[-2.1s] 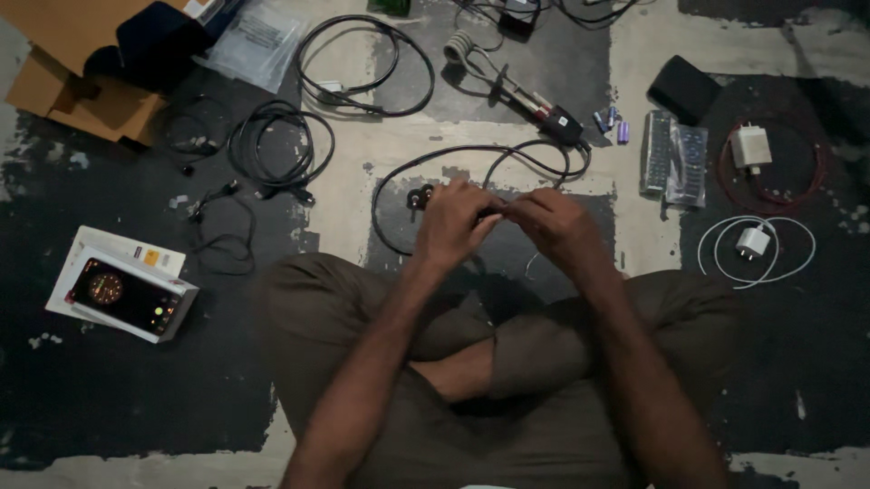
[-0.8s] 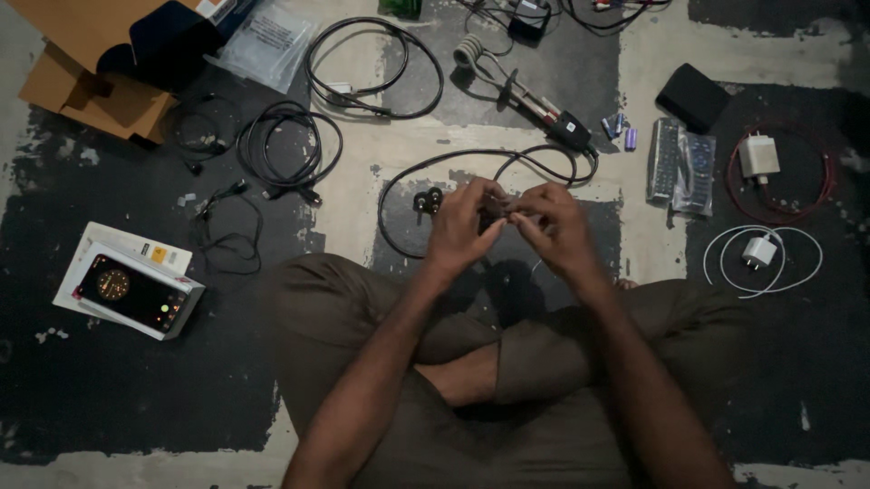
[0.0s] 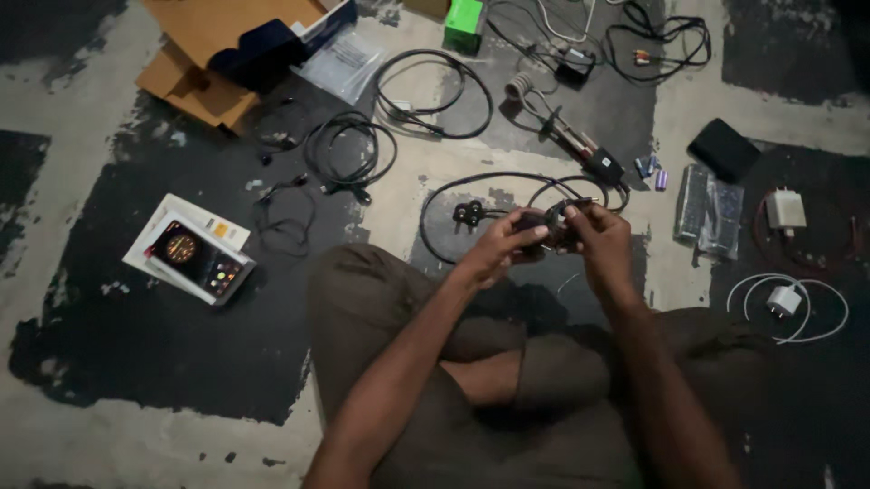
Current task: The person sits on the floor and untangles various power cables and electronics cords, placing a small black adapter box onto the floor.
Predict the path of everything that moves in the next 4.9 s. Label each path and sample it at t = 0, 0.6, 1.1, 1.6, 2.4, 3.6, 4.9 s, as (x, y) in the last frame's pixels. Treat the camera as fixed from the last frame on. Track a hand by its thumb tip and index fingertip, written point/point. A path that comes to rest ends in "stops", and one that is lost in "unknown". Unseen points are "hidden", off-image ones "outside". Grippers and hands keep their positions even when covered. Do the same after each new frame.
black power adapter with white label and bundled cord: (538, 231) (219, 370) (189, 407) (168, 417) (243, 351) stops
black power adapter with long thin cord: (575, 67) (575, 67) (575, 67) (575, 67) (575, 67) (585, 51) (527, 198)
left hand: (537, 226)/(545, 218) (269, 352)/(244, 318) (219, 395)/(180, 405) (218, 399)/(169, 409) (496, 154)/(495, 147) (491, 158)/(491, 158) (515, 191)/(509, 177)
right hand: (572, 209)/(567, 217) (301, 296)/(303, 284) (251, 339)/(247, 328) (250, 343)/(243, 331) (607, 180)/(609, 175) (577, 71)/(598, 40) (510, 208)/(538, 184)

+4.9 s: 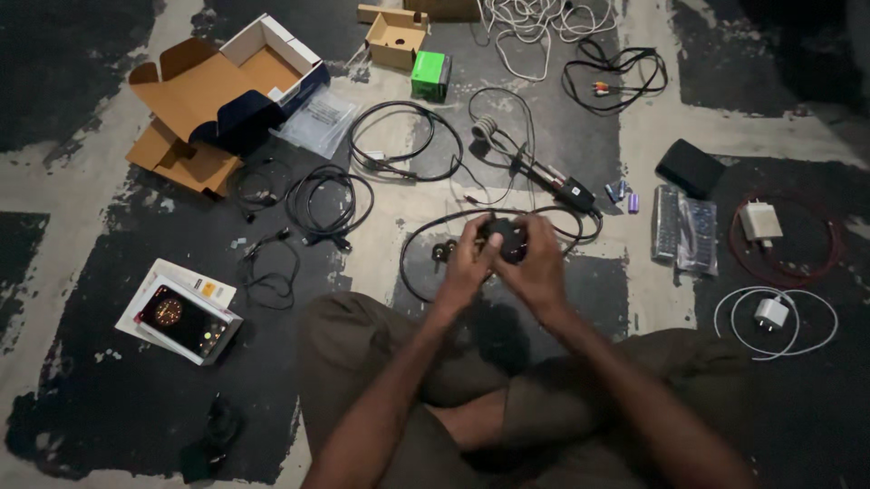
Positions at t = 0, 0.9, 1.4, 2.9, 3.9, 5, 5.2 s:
black power adapter with long thin cord: (506, 239) (489, 284) (475, 284) (493, 286) (482, 280) (500, 272) (486, 268)
left hand: (493, 234)/(487, 220) (491, 274)/(514, 259) (478, 234)/(493, 241) (470, 238)/(480, 236) (472, 228)/(490, 223) (442, 226)/(447, 235) (422, 224)/(426, 232)
right hand: (490, 251)/(514, 225) (522, 239)/(522, 232) (519, 233)/(521, 225) (497, 259)/(500, 255) (505, 245)/(510, 243) (511, 249)/(497, 248) (501, 272)/(483, 262)

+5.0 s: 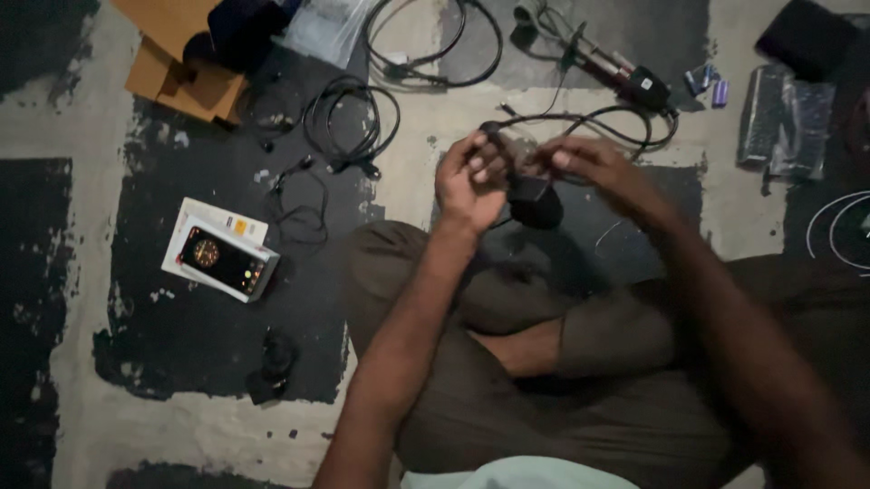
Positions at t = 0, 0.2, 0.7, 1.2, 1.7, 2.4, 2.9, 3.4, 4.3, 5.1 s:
black power adapter with long thin cord: (533, 198) (513, 195) (516, 184) (485, 170) (531, 192) (529, 154) (535, 191) (535, 171) (541, 168) (535, 142)
left hand: (470, 133)/(476, 146) (446, 134)/(450, 144) (445, 130)/(461, 127) (455, 128)/(467, 124) (539, 160)/(555, 151) (539, 143)/(546, 118) (514, 131)/(533, 127) (533, 148)/(547, 153) (535, 152)/(544, 152) (521, 144)/(532, 128)
right hand: (556, 159)/(539, 158) (543, 189)/(521, 176) (521, 209)/(518, 176) (534, 193)/(516, 182) (560, 158)/(566, 151) (543, 182)/(548, 171) (568, 135)/(573, 136) (550, 169)/(564, 151) (553, 165)/(566, 152) (563, 161)/(564, 150)

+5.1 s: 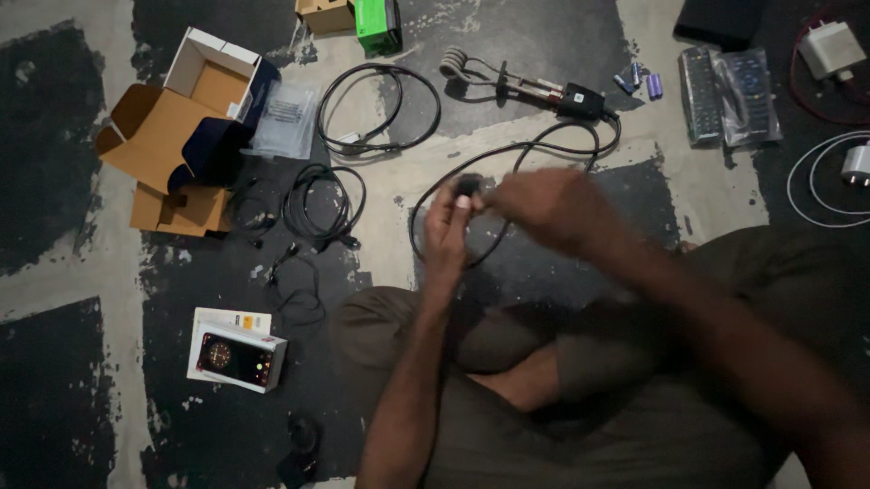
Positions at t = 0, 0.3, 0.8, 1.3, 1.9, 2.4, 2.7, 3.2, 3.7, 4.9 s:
black power adapter with long thin cord: (470, 197) (502, 239) (450, 216) (468, 215) (465, 211) (473, 208) (475, 205) (475, 197) (478, 199) (517, 201)
left hand: (461, 199)/(470, 181) (468, 204)/(490, 195) (434, 200)/(434, 186) (442, 211)/(464, 193) (433, 210)/(457, 198) (467, 202)/(465, 200) (467, 196)/(463, 195) (463, 197)/(465, 198) (460, 191)/(461, 194) (514, 215)/(513, 210)
right hand: (496, 210)/(494, 200) (515, 170)/(514, 162) (467, 235)/(465, 216) (470, 224)/(481, 199) (473, 222)/(468, 196) (474, 206)/(478, 192) (477, 203)/(483, 194) (479, 200)/(486, 192) (482, 198)/(484, 187) (515, 195)/(515, 206)

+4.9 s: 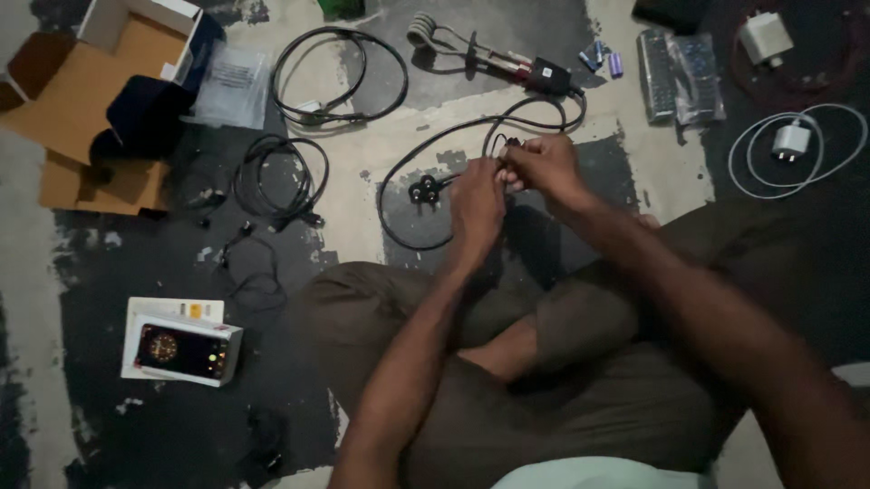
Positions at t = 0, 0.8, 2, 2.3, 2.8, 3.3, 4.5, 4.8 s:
black power adapter with long thin cord: (506, 158) (475, 179) (470, 168) (469, 160) (448, 139) (436, 139) stops
thin white twist tie: hidden hidden (531, 201) (515, 173) (500, 164) stops
left hand: (502, 172)/(500, 167) (476, 185)/(468, 183) (461, 165)/(473, 178) (504, 174)/(487, 174) (492, 158)/(466, 159) stops
right hand: (504, 150)/(503, 162) (543, 227)/(557, 217) (526, 220)/(535, 214) (519, 175)/(524, 164) (509, 170)/(506, 152) (518, 163)/(519, 137) (515, 159)/(523, 145) (521, 143)/(513, 156)

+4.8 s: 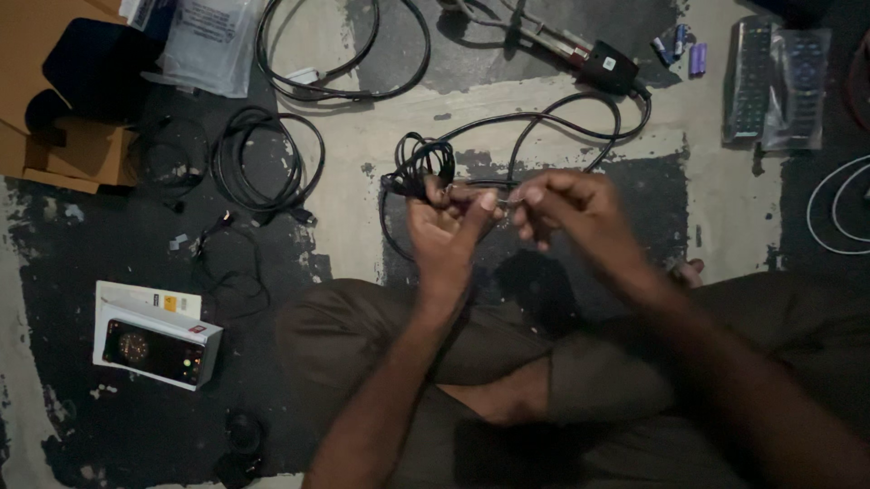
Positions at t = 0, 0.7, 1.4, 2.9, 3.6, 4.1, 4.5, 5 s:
black power adapter with long thin cord: (421, 168) (433, 166) (424, 162) (444, 145) (446, 140) (427, 131) (409, 127) (439, 127)
thin white twist tie: (502, 202) (504, 203) (497, 197) (496, 185) (497, 179) (492, 173) (476, 186) (490, 172)
left hand: (486, 198)/(450, 196) (489, 200)/(466, 194) (480, 195)/(459, 193) (492, 180)/(463, 175) (487, 177)/(461, 163) (483, 169)/(458, 164) (464, 160)/(439, 154) (487, 173)/(459, 155)
right hand: (529, 191)/(517, 202) (529, 201)/(514, 187) (525, 207)/(516, 191) (537, 162)/(532, 123) (513, 193)/(512, 180) (501, 183)/(507, 153) (499, 219)/(485, 196) (517, 184)/(485, 162)

